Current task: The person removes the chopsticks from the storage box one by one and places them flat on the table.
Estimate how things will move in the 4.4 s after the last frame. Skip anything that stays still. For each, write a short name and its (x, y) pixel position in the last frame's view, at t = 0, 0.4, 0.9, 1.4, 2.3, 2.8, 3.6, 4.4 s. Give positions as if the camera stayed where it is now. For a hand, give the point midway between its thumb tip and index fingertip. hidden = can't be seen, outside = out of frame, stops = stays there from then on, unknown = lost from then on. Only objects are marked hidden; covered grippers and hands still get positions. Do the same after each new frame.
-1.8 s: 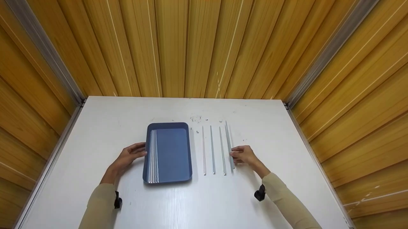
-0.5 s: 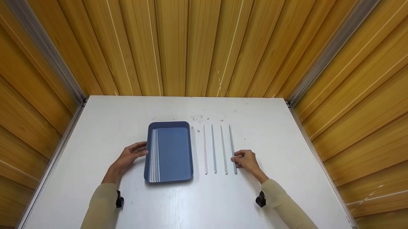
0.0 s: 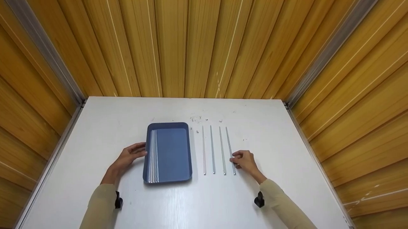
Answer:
right hand: (235, 160) (236, 153) (220, 148) (200, 147) (171, 155) (164, 163) stops

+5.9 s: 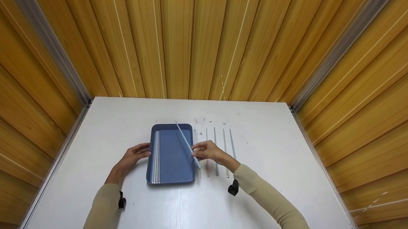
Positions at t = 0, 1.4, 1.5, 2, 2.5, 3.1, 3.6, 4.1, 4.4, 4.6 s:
light blue chopstick: (189, 146) (232, 144) (235, 143) (243, 150) stops
right hand: (195, 154) (238, 151) (240, 152) (248, 159) (247, 162) (246, 163) (240, 149) (208, 137) (191, 140) (184, 142)

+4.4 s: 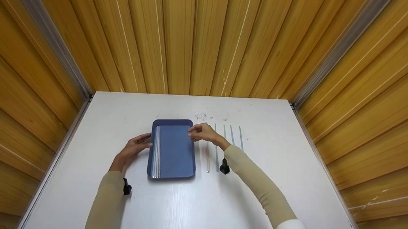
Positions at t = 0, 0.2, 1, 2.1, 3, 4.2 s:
lavender chopstick: (160, 152) (160, 152) (160, 152) (164, 152) (173, 149) (198, 139)
right hand: (192, 136) (185, 138) (167, 149) (167, 152) (174, 149) (201, 140)

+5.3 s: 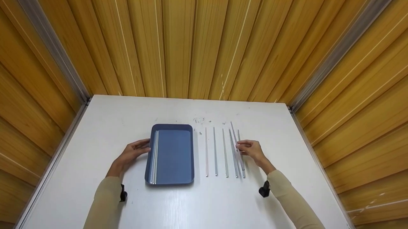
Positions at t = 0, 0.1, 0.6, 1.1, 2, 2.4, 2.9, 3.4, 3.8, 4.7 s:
lavender chopstick: (238, 146) (240, 147) (247, 151) (250, 154) stops
right hand: (240, 146) (243, 147) (250, 151) (253, 155) (254, 155) (252, 148) (231, 137) (199, 134) (181, 140) (164, 153)

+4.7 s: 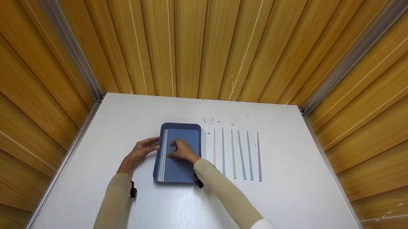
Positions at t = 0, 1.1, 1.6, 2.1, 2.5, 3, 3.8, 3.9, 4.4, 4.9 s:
pale green chopstick: (164, 155) (167, 155) (173, 153) (178, 151) (182, 148) (194, 146) (219, 142) (223, 143) (238, 145) (259, 150)
right hand: (172, 152) (171, 152) (175, 152) (180, 150) (184, 147) (195, 142) (221, 141) (225, 141) (241, 144) (262, 149)

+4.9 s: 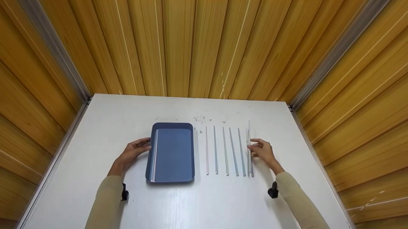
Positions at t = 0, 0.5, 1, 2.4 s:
pale green chopstick: (250, 146) (259, 152) stops
right hand: (253, 145) (261, 151) (262, 152) (263, 147)

